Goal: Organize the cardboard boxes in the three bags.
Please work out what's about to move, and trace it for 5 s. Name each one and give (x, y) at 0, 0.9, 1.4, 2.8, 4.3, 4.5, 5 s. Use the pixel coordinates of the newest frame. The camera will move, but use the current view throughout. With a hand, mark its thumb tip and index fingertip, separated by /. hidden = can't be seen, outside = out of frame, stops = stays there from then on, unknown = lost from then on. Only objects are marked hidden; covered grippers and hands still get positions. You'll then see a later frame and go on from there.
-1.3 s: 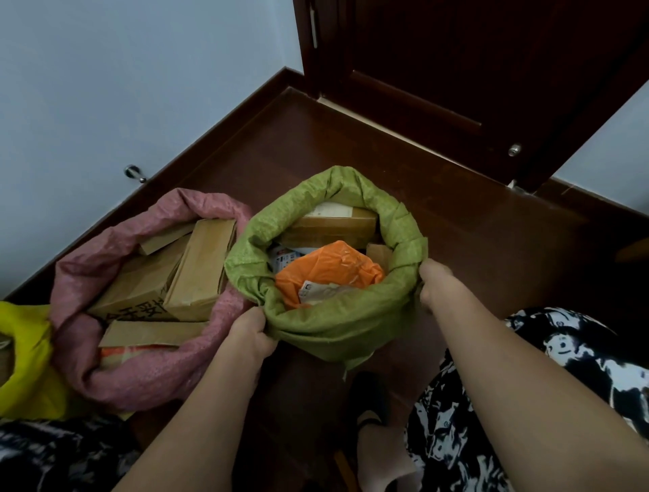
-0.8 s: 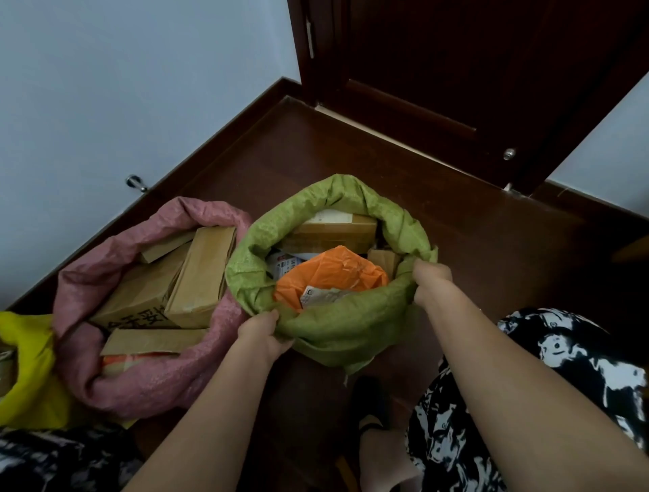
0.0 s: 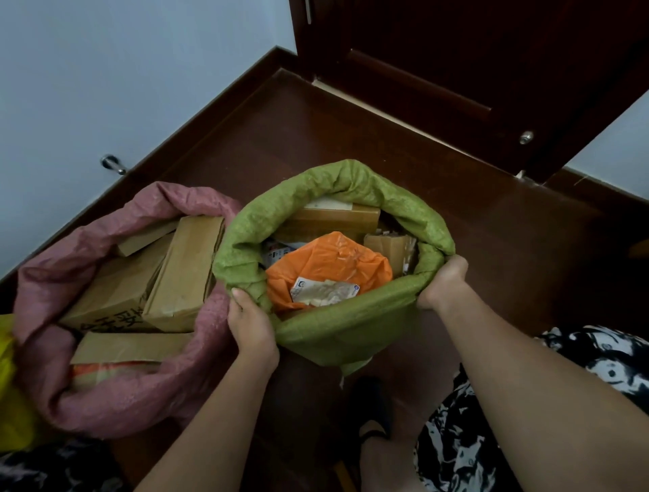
left hand: (236, 288)/(244, 286) (265, 220)/(262, 219) (245, 214)/(250, 218) (260, 199)/(251, 198) (262, 187)/(265, 196) (269, 192)/(267, 211) (269, 272)/(239, 245)
right hand: (445, 256)/(414, 251) (404, 217)/(399, 218) (417, 201)/(407, 197) (391, 166)/(395, 192) (375, 164)/(368, 166) (375, 170)/(383, 174) (408, 224)/(425, 219)

